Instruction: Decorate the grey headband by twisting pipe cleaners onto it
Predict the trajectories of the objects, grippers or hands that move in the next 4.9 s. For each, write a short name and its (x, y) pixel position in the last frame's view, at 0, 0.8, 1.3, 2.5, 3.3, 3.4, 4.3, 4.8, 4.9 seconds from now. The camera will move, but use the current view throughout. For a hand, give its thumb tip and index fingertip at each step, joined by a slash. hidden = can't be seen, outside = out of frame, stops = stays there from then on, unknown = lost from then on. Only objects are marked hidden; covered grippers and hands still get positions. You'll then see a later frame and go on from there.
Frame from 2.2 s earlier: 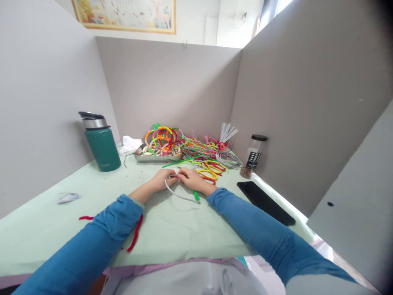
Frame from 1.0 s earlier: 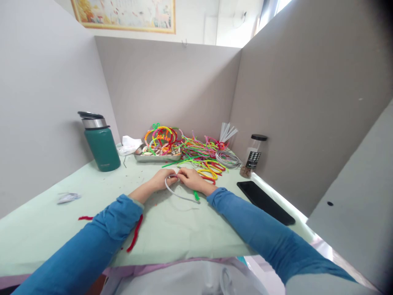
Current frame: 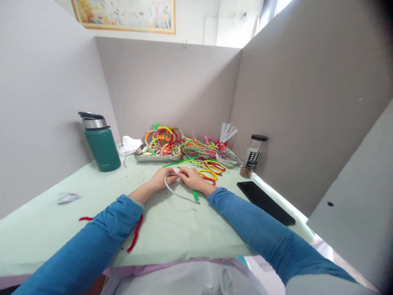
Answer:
grey headband with green decoration: (166, 178) (167, 178) (167, 177) (167, 175) (167, 171) (167, 171) stops
left hand: (178, 177)/(176, 179) (178, 177)/(176, 182) (179, 174)/(176, 182) (180, 169)/(176, 182) (178, 176)/(178, 178) stops
right hand: (179, 174)/(180, 179) (179, 175)/(177, 176) (180, 174)/(177, 176) (180, 175)/(177, 177) (181, 173)/(179, 174) (181, 173)/(179, 174) (181, 174)/(179, 175) (182, 172)/(180, 171) (182, 171)/(180, 170)

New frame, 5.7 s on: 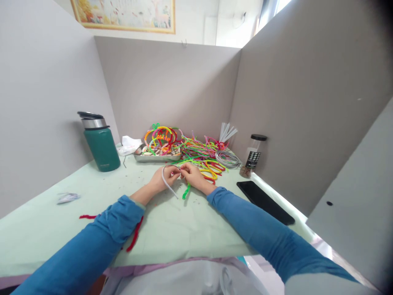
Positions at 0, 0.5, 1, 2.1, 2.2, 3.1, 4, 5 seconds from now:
right hand: (181, 171)/(180, 170) (180, 174)/(180, 174) (180, 174)/(179, 175) (180, 174)/(179, 176) stops

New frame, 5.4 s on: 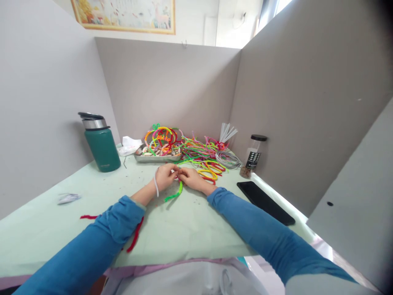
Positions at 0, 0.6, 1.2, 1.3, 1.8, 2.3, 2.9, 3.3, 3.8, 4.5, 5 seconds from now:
grey headband with green decoration: (158, 170) (156, 174) (156, 174) (156, 174) (159, 172) (166, 168) (167, 175) (166, 178) (166, 184) (163, 190) (163, 190)
pink pipe cleaner: (176, 174) (176, 175) (176, 176) (176, 176) (178, 174) (178, 175) (177, 176) (176, 178) (174, 181) stops
left hand: (177, 172)/(179, 172) (176, 176)/(177, 176) (176, 176)/(176, 175) (176, 176)/(176, 175) (179, 174)/(180, 173) (178, 176)/(179, 178) (179, 175)/(178, 176) (180, 176)/(177, 179) (180, 171)/(178, 179) (181, 176)/(176, 185) (182, 171)/(175, 184)

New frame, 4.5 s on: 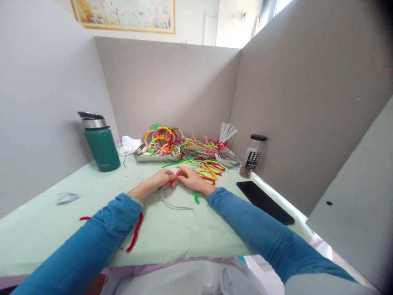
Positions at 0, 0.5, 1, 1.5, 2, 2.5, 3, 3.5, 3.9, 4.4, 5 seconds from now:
left hand: (180, 176)/(175, 185) (182, 170)/(174, 183) (182, 170)/(173, 184) (181, 171)/(173, 184) (181, 170)/(174, 184) (180, 169)/(175, 184) (180, 169)/(172, 184) (179, 168)/(171, 184) (179, 168)/(172, 183) (180, 169)/(173, 184) (180, 173)/(174, 181)

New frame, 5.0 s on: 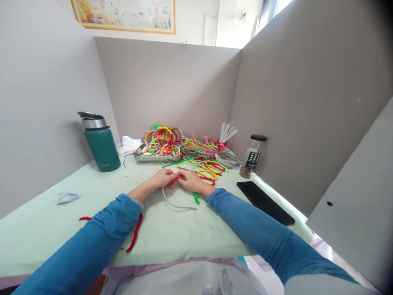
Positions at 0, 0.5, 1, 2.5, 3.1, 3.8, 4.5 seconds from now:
pink pipe cleaner: (173, 181) (174, 179) (175, 178) (171, 170) (171, 171) (171, 171) (174, 175)

